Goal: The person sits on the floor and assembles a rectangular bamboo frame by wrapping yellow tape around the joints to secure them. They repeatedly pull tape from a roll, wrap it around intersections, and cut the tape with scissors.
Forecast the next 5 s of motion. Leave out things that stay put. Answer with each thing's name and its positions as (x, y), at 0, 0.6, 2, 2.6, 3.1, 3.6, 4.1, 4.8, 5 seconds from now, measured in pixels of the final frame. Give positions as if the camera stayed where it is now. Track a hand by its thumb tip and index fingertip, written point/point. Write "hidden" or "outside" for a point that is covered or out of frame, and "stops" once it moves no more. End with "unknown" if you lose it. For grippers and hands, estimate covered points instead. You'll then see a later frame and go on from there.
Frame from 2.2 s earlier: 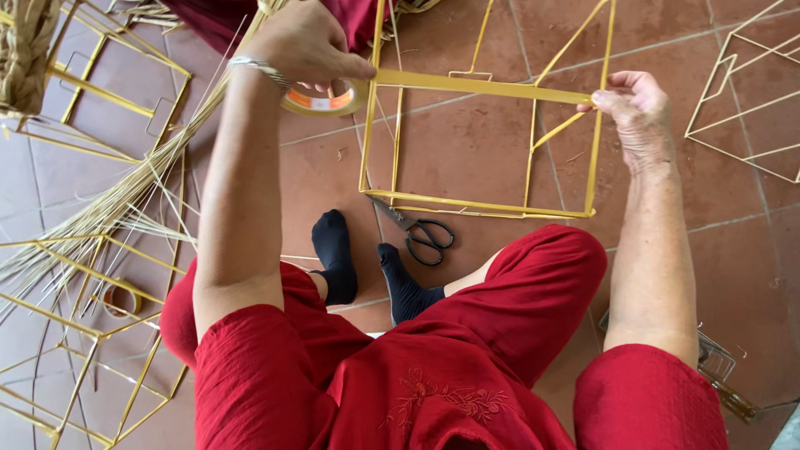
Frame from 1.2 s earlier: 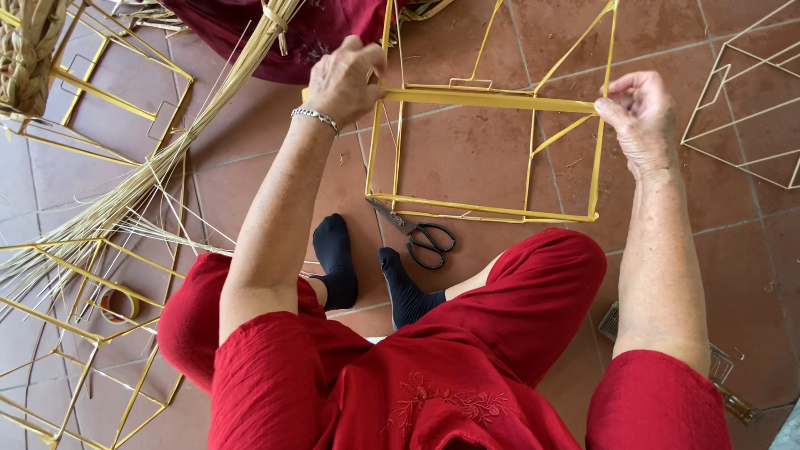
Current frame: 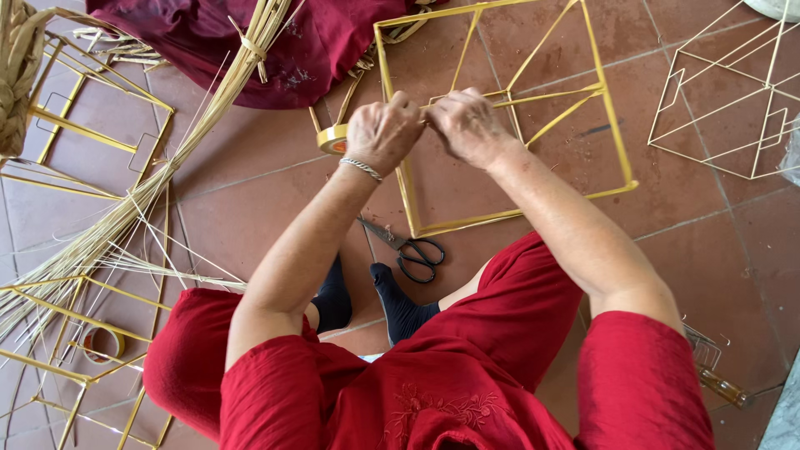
yellow tape roll with orange label: (338, 139) (376, 150) (421, 104) (493, 111) (454, 117) (327, 133) (341, 135) (369, 141) (376, 142)
yellow-taped rectangular box frame: (500, 110) (503, 107) (458, 121) (460, 131) (454, 131) (466, 130) (474, 125) stops
left hand: (411, 126)/(402, 117) (381, 161)/(372, 132) (378, 100)/(399, 108) (495, 76)/(492, 100) (465, 87)/(455, 110) (370, 117)/(333, 112) (379, 124)/(343, 110) (378, 120)/(372, 120) (379, 113)/(371, 118)
right hand: (440, 112)/(440, 116) (404, 136)/(411, 128) (538, 55)/(539, 67) (574, 113)/(563, 118) (558, 119)/(556, 126) (564, 118)/(563, 121) (567, 113)/(570, 108) (535, 114)/(547, 117) (539, 106)/(551, 112)

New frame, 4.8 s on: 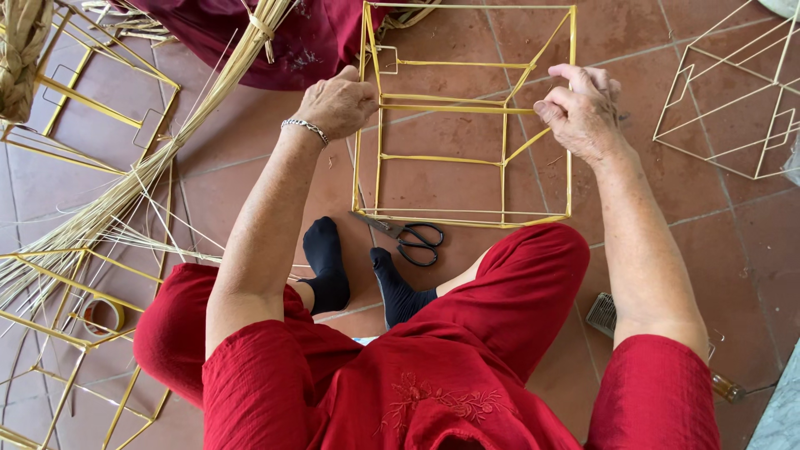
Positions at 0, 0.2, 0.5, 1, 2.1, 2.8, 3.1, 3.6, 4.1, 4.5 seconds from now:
yellow tape roll with orange label: (369, 127) (376, 129) (390, 133) (403, 132) (382, 150) (370, 142) (373, 137) (377, 141) (378, 145) (363, 156)
yellow-taped rectangular box frame: (468, 115) (473, 113) (497, 105) (501, 124) (493, 99) stops
black-handled scissors: (401, 235) (401, 235) (401, 235) (401, 235) (400, 237) (399, 254) (439, 280) (434, 179) (420, 152) (422, 175)
left hand: (379, 105)/(372, 105) (381, 99)/(371, 103) (409, 104)/(407, 104) (410, 107)/(405, 108) (402, 112)/(391, 120) (387, 109)/(389, 108) (388, 107)/(391, 106) (394, 105)/(393, 107) (394, 106)/(393, 110) (381, 119)/(378, 122)
right hand: (541, 110)/(553, 114) (545, 101)/(557, 109) (536, 86)/(544, 98) unknown

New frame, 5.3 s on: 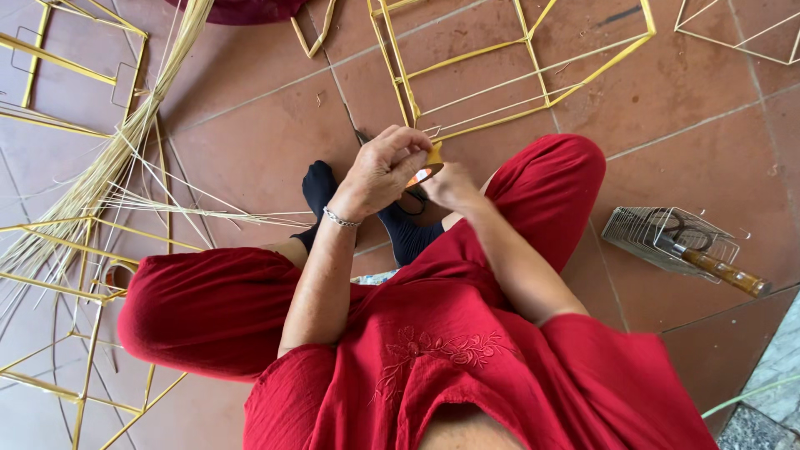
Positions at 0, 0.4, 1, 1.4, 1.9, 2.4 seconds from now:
yellow tape roll with orange label: (420, 167) (470, 166) (534, 174) (538, 116) (549, 108) (416, 132)
yellow-taped rectangular box frame: (500, 37) (500, 37) (500, 37) (500, 37) (493, 12) (491, 40)
black-handled scissors: (400, 183) (411, 169) stops
left hand: (424, 157)/(426, 148) (468, 165)/(475, 158) (513, 209)/(518, 176) (559, 114)/(549, 112) (539, 119)/(532, 114) (406, 113)/(403, 122)
right hand: (417, 177)/(416, 165) (483, 166)/(487, 156) (602, 144)/(605, 148) (666, 45)/(672, 44) (640, 42)/(656, 46) (626, 59)/(649, 66)

